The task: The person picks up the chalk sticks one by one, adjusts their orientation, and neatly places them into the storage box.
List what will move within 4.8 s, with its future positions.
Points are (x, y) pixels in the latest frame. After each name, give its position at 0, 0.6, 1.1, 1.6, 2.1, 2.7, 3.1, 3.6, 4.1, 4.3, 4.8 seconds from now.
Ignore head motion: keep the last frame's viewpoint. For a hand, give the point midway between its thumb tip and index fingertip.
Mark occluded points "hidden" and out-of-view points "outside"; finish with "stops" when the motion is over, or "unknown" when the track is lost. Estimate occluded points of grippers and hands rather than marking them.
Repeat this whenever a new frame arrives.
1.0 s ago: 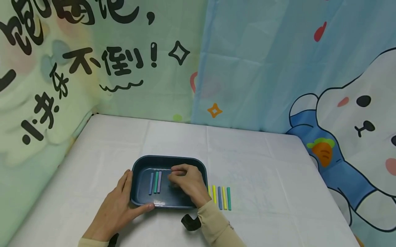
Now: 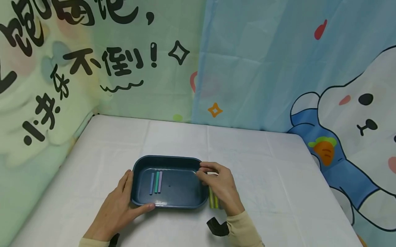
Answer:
green chalk stick: (230, 199) (230, 199) (230, 199) (230, 199) (230, 199) (229, 198) (229, 198) (231, 196) (231, 194) (229, 192) (222, 184)
right hand: (211, 165) (232, 172) (242, 181) (243, 185) (242, 186) (241, 187) (241, 186) (243, 184) (242, 182) (241, 180) (235, 173)

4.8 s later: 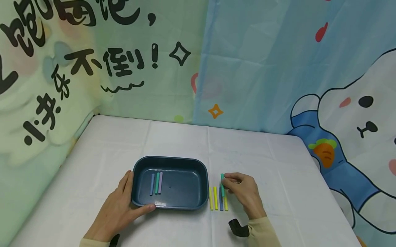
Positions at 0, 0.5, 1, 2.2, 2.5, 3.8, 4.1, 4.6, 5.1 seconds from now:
green chalk stick: (223, 185) (212, 178) (198, 174) (174, 173) (168, 176) (165, 183) stops
right hand: (235, 174) (225, 167) (211, 164) (190, 163) (184, 166) (181, 174) (181, 175) (181, 175) (185, 174)

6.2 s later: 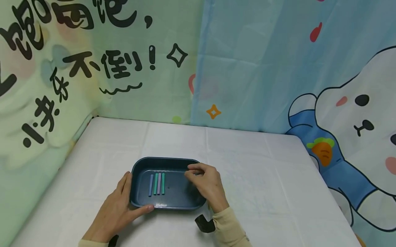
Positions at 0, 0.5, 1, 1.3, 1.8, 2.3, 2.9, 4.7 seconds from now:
yellow chalk stick: (224, 200) (224, 200) (224, 200) (224, 200) (224, 200) (224, 199) (224, 198) (215, 183)
right hand: (201, 167) (216, 164) (227, 168) (232, 174) (237, 183) (235, 186) (236, 186) (228, 170)

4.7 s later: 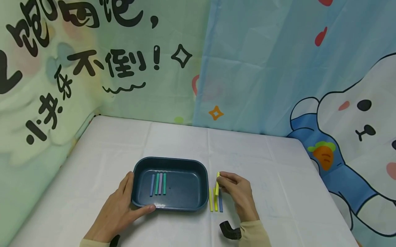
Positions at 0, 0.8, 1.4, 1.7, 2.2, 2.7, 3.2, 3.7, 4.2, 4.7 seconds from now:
yellow chalk stick: (218, 184) (199, 176) (192, 175) (186, 175) (178, 174) (173, 176) (169, 179) (167, 182) stops
right hand: (230, 172) (213, 165) (206, 164) (201, 164) (193, 164) (188, 166) (185, 170) stops

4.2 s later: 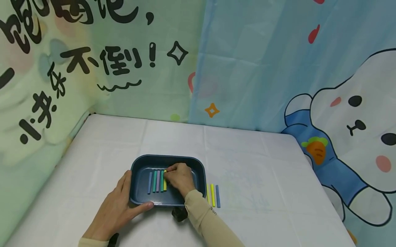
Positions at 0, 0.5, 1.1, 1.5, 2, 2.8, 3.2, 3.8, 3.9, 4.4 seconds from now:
right hand: (181, 171) (182, 168) (186, 166) (189, 163) (197, 162) (211, 163) (219, 164) (229, 172) (230, 175) (230, 183)

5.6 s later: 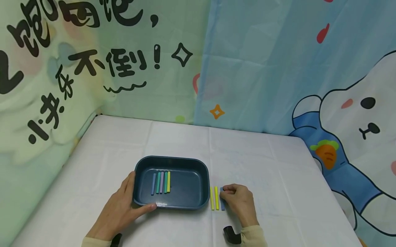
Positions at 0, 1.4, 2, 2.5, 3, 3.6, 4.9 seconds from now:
blue chalk stick: (222, 199) (222, 186) (209, 180) (198, 174) (183, 173) (177, 172) (172, 182)
right hand: (234, 186) (233, 174) (221, 168) (211, 163) (199, 162) (192, 163) (187, 172)

